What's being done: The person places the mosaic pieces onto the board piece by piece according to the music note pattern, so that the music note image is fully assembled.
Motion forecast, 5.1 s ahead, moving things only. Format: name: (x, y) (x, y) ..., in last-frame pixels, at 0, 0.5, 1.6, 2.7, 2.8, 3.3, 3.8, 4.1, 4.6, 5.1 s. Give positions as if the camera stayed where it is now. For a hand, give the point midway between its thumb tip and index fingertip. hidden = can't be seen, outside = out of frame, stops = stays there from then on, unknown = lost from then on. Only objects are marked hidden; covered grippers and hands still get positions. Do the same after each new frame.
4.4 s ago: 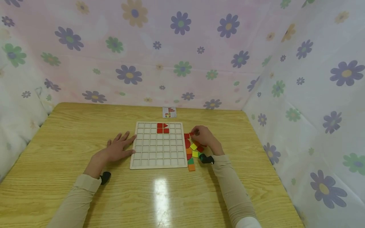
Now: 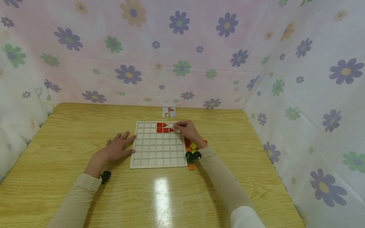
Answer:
red square mosaic piece: (186, 135) (186, 135) (187, 135) (186, 134) (185, 133) (174, 138) (165, 137) (162, 136) stops
right hand: (176, 126) (189, 126) (190, 135) (189, 134) (188, 134) (178, 138) (169, 137) (165, 135) stops

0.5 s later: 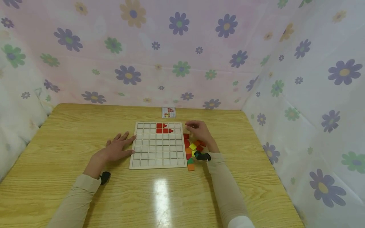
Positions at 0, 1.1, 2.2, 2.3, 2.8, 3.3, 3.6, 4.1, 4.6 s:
red square mosaic piece: (186, 136) (186, 136) (186, 135) (185, 134) (173, 138) (164, 137) (161, 136) stops
right hand: (189, 126) (190, 136) (189, 134) (187, 134) (177, 138) (169, 137) (165, 136) stops

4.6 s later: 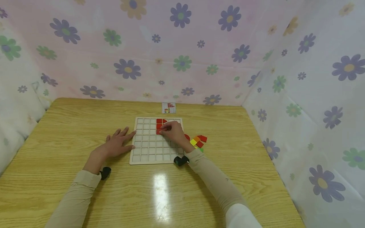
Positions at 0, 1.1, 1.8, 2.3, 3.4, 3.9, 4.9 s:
red square mosaic piece: (204, 139) (204, 139) (202, 138) (202, 137) (197, 132) (181, 136) (168, 134)
right hand: (163, 131) (163, 132) (194, 134) (207, 139) (200, 134) (186, 137) (172, 133)

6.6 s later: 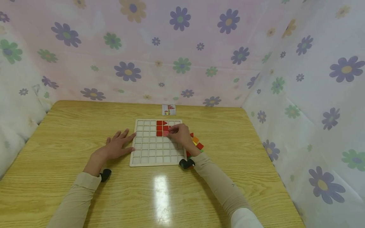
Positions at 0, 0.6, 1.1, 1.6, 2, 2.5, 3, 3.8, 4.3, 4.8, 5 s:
red square mosaic piece: (200, 146) (200, 146) (200, 146) (200, 146) (200, 146) (199, 145) (198, 145) (185, 140) (178, 135) (173, 134) (172, 133)
right hand: (170, 133) (170, 134) (170, 132) (185, 129) (199, 140) (203, 146) (202, 147) (188, 141) (181, 136) (176, 133) (176, 133)

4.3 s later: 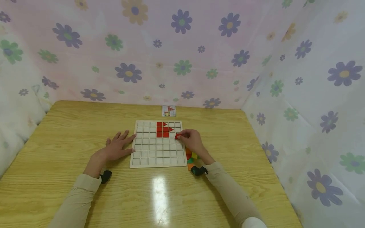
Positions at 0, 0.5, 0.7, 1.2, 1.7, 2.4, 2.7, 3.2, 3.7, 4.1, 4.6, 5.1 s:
red triangle mosaic piece: hidden hidden hidden hidden hidden hidden hidden (191, 136) (190, 135) (189, 133) (181, 134) (178, 134)
right hand: (181, 137) (177, 134) (176, 134) (176, 134) (176, 134) (180, 130) (186, 126) (194, 135) (193, 135) (192, 133) (183, 133) (181, 134)

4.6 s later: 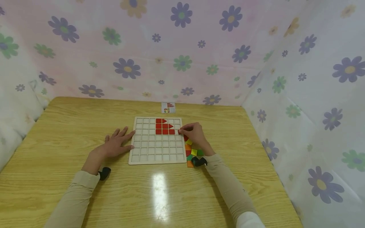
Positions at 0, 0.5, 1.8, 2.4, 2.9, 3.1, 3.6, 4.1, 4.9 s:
orange square mosaic piece: (193, 137) (193, 137) (193, 137) (192, 136) (192, 135) (192, 134) (184, 135) (174, 140) (166, 140)
right hand: (182, 131) (180, 131) (192, 127) (195, 136) (196, 136) (195, 135) (187, 134) (178, 139) (170, 140)

